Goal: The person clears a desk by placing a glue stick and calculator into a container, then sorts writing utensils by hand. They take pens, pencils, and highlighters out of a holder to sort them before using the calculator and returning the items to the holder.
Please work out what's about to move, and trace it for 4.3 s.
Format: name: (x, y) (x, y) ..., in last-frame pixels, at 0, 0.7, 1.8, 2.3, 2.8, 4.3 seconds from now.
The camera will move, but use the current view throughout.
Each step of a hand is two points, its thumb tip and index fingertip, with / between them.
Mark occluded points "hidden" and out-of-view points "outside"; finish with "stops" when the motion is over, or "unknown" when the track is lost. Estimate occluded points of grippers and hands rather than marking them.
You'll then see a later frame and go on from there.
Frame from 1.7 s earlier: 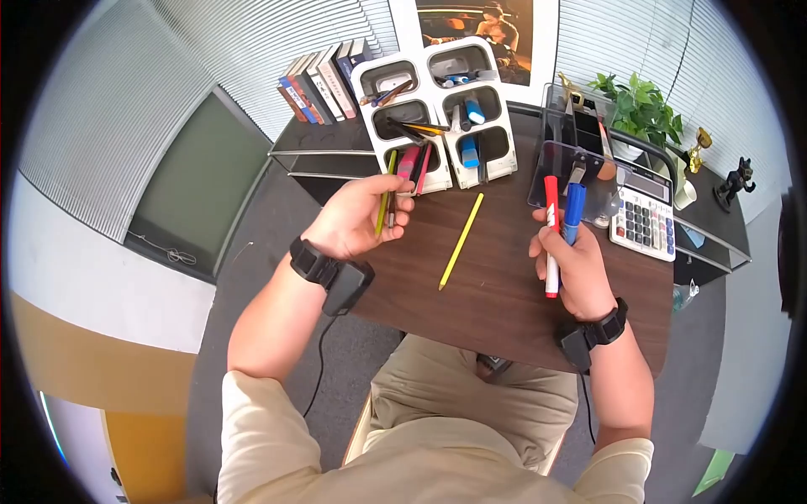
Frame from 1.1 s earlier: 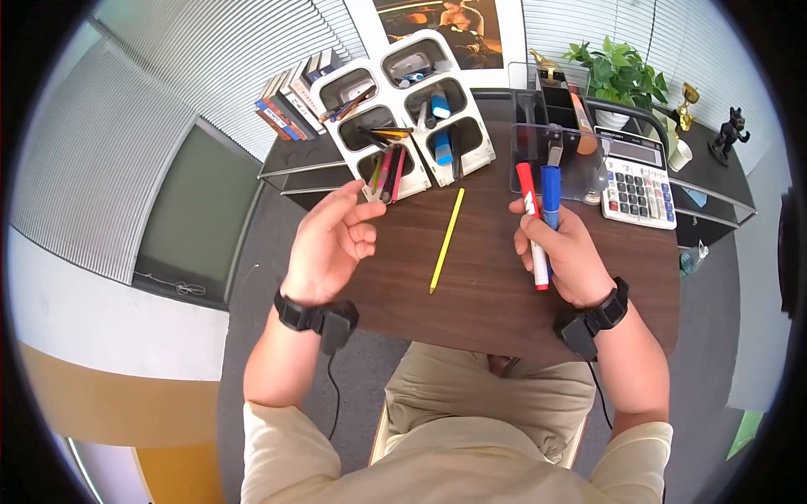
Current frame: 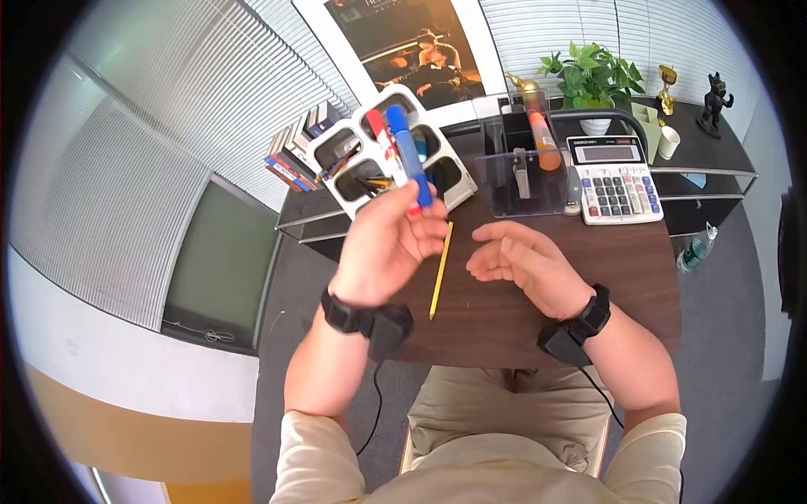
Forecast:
red and blue markers: (401, 156) (390, 127) stops
yellow pencil: (441, 270) (441, 270) (435, 261) (404, 166) stops
left hand: (405, 182)/(428, 191) (360, 114)/(405, 113) (431, 295)/(434, 300) (391, 170)/(413, 174) (331, 222)/(319, 209) (493, 251)/(501, 256)
right hand: (505, 240)/(477, 237) (499, 248)/(475, 242) (508, 233)/(498, 230) (509, 235)/(498, 233) (502, 239)/(493, 239) (514, 222)/(503, 229)

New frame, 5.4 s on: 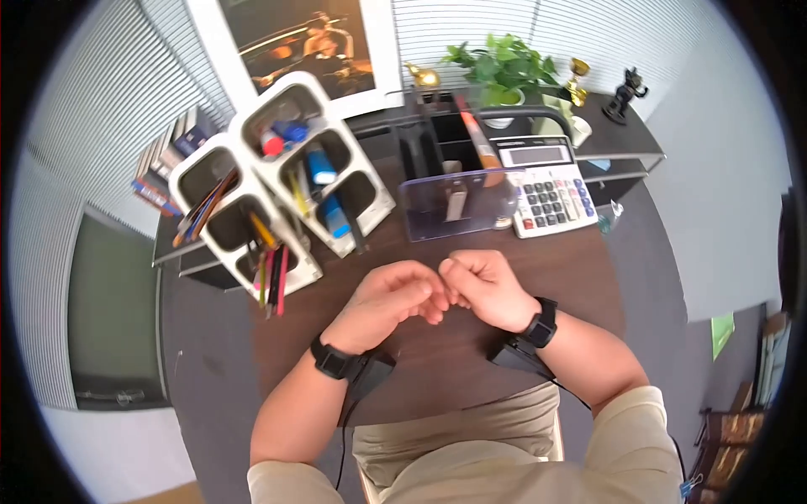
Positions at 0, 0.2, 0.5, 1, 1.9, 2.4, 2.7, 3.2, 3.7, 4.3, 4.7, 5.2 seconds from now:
left hand: (427, 281)/(440, 287) (436, 295)/(444, 292) (376, 311)/(385, 282) (278, 110)/(288, 88) (261, 85)/(263, 52) (282, 407)/(281, 392) (302, 391)/(303, 376) (304, 385)/(308, 373) (304, 392)/(307, 382) (302, 389)/(305, 378) (306, 389)/(307, 378) (376, 374)/(388, 365)
right hand: (445, 261)/(452, 291) (444, 265)/(454, 294) (438, 271)/(458, 298) (436, 272)/(456, 298) (435, 274)/(456, 299) (437, 275)/(449, 306) (543, 350)/(543, 327) (586, 324)/(604, 294) (585, 326)/(604, 296) (584, 324)/(598, 292) (570, 331)/(579, 300) (422, 331)/(424, 331)

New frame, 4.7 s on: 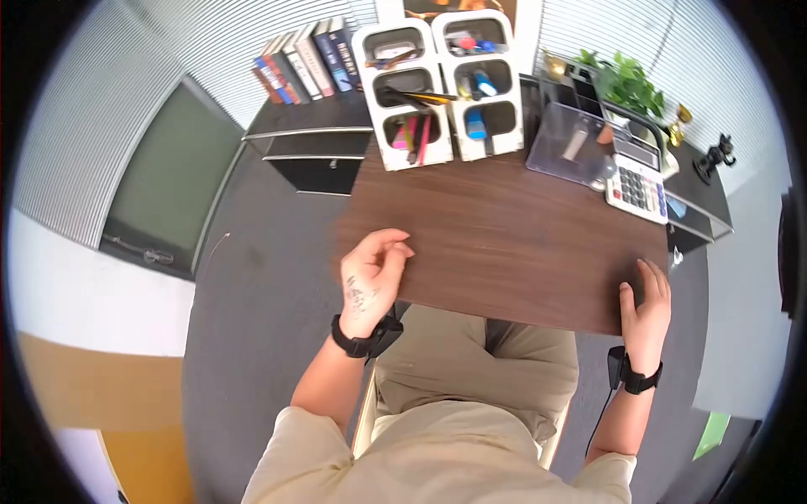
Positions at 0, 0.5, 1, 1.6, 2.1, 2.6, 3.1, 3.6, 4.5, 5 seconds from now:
blue and gray pencils: (488, 134) (488, 134) (488, 134) (488, 134) (488, 134) (488, 134) (488, 134) (497, 136) (519, 170) (539, 211)
left hand: (398, 245)/(404, 236) (484, 237)/(493, 236) (536, 209)/(537, 223) (520, 199)/(530, 206) (517, 194)/(530, 196) (497, 164)/(518, 174) (481, 138)/(515, 162) (494, 144)/(514, 161) (532, 208)/(542, 224) (548, 264)/(551, 279)
right hand: (631, 287)/(643, 262) (527, 223)/(524, 230) (544, 202)/(533, 213) (544, 206)/(531, 208) (547, 207)/(534, 207) (547, 207)/(533, 208) (545, 207)/(532, 207) (543, 209)/(531, 208) (553, 197)/(538, 207) (539, 208)/(526, 214)

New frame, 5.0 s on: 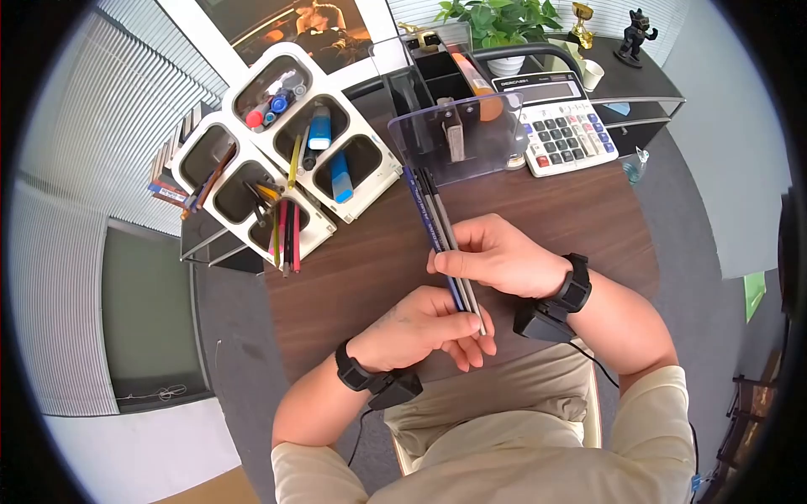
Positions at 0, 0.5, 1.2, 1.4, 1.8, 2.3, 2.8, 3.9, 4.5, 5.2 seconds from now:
blue and gray pencils: (445, 249) (448, 269) (407, 245) (405, 243) (404, 241) (407, 242) (445, 218) (434, 237) (394, 241) (376, 189)
left hand: (476, 317)/(488, 327) (400, 250)/(420, 251) (366, 227)/(384, 233) (366, 228)/(385, 234) (368, 232)/(387, 232) (374, 241)/(391, 231) (388, 241)/(398, 236) (394, 239)/(402, 237) (404, 242)/(421, 238) (381, 229)/(400, 247)
right hand: (436, 259)/(428, 267) (448, 284)/(461, 298) (449, 280)/(437, 268) (451, 276)/(438, 261) (457, 257)/(447, 252) (454, 254)/(448, 253) (480, 221)/(478, 210) (481, 241)/(474, 227) (442, 271)/(445, 286) (412, 227)/(410, 254)

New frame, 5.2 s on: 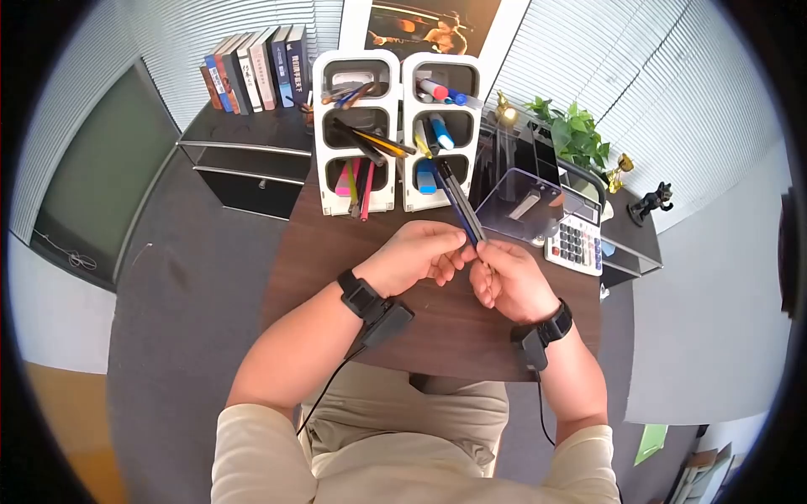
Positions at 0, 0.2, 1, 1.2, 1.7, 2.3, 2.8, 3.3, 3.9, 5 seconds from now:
blue and gray pencils: (459, 202) (453, 189) (440, 191) stops
white desktop calculator: (575, 236) (575, 236) (575, 236) (575, 236) (577, 237) (585, 296) (493, 306) (492, 297) stops
left hand: (462, 230)/(463, 251) (454, 226)/(461, 249) (457, 239)/(470, 249) (457, 238)/(471, 247) (456, 240)/(470, 246) (457, 242)/(471, 248) (458, 246)/(460, 245) (453, 241)/(459, 238) stops
right hand: (484, 242)/(469, 259) (475, 200)/(451, 222) (612, 242)/(608, 243) (607, 222)/(601, 221) (598, 214)/(595, 225) (621, 287)/(618, 291) (538, 268)/(533, 267) (532, 287)/(535, 247) (535, 289)/(540, 244) (540, 301)/(524, 290)

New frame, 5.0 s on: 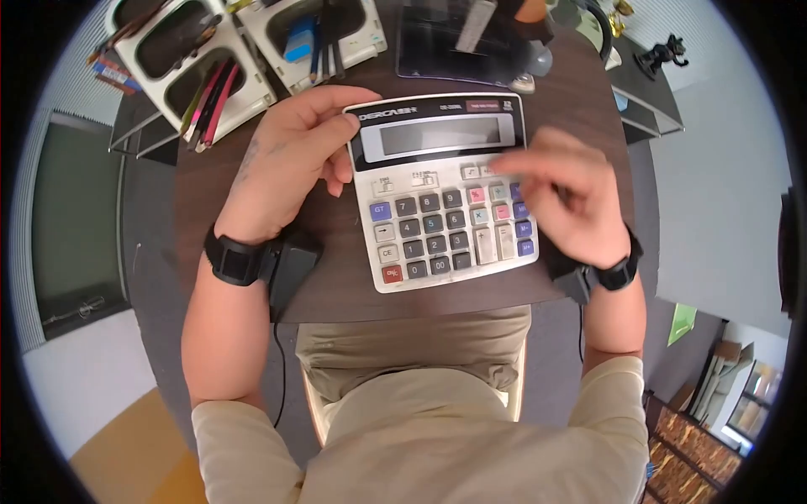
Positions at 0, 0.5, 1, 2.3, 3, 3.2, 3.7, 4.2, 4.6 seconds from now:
right hand: (535, 183)/(502, 168) (497, 190)/(460, 182) (482, 208)/(463, 200) (475, 231)/(461, 222) (472, 219)/(444, 197) (470, 224)/(446, 206) (475, 220)/(458, 210) (474, 219)/(462, 212) (469, 229)/(439, 210)

